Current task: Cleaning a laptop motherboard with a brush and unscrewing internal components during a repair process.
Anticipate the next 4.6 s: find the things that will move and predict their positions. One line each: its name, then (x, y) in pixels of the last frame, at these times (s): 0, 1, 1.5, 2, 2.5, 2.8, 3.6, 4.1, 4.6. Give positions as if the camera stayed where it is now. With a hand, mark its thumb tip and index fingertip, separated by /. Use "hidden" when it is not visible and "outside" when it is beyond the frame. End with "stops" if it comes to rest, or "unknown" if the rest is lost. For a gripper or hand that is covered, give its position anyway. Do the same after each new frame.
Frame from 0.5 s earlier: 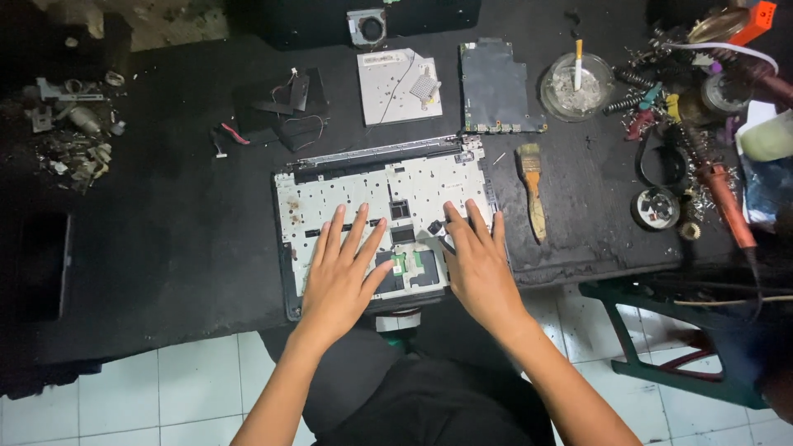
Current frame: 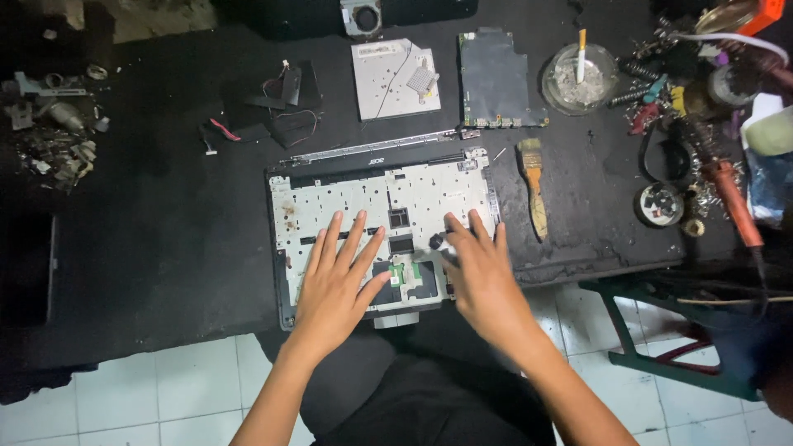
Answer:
wooden-handled paintbrush: (533, 185) (533, 185) (555, 157) (548, 153) (467, 208) (430, 224) (396, 210) (314, 220) (278, 165)
black and white screwdriver: (446, 250) (568, 178) stops
left hand: (389, 275)/(386, 232) (388, 269)/(392, 225) (388, 270)/(390, 226) (388, 269)/(390, 225) (388, 268)/(390, 224) (387, 266)/(392, 229) (348, 249)/(353, 215) (409, 264)/(405, 254) (416, 265)/(411, 231)
right hand: (454, 274)/(443, 246) (532, 219)/(560, 217) (567, 161)/(570, 152) (566, 150)/(557, 141) (458, 213)/(457, 204) (421, 219)/(420, 225) (412, 228)/(410, 219) (281, 228)/(291, 241) (256, 178)/(271, 171)

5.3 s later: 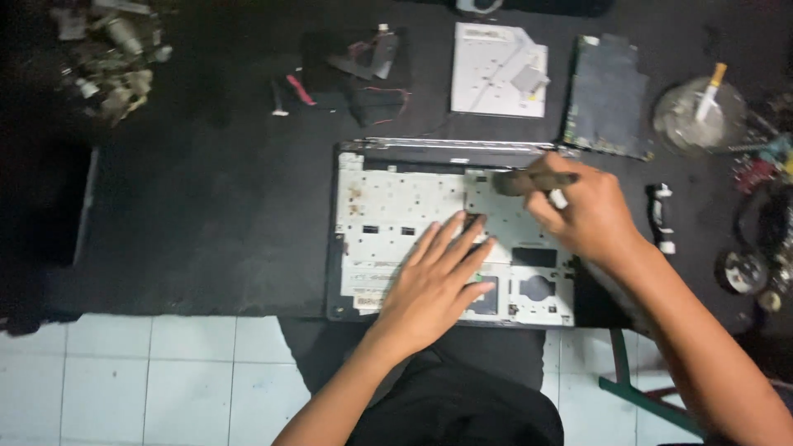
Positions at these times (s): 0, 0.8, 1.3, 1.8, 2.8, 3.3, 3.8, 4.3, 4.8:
wooden-handled paintbrush: (535, 181) (597, 300) (543, 362) (515, 329) (417, 291) (369, 308) (350, 208) (351, 171) (423, 181)
left hand: (496, 286)/(495, 244) (491, 283)/(502, 236) (494, 282)/(499, 240) (496, 287)/(502, 237) (352, 296)/(357, 209) (350, 294)/(353, 211) (354, 305)/(338, 192) (349, 304)/(322, 187) (353, 303)/(346, 191)
right hand: (527, 191)/(531, 185) (603, 299)/(601, 323) (544, 352)/(540, 347) (505, 349)/(502, 355) (438, 307)/(412, 300) (381, 317)/(385, 314) (357, 227)/(357, 216) (345, 188)/(349, 177) (441, 185)/(423, 190)

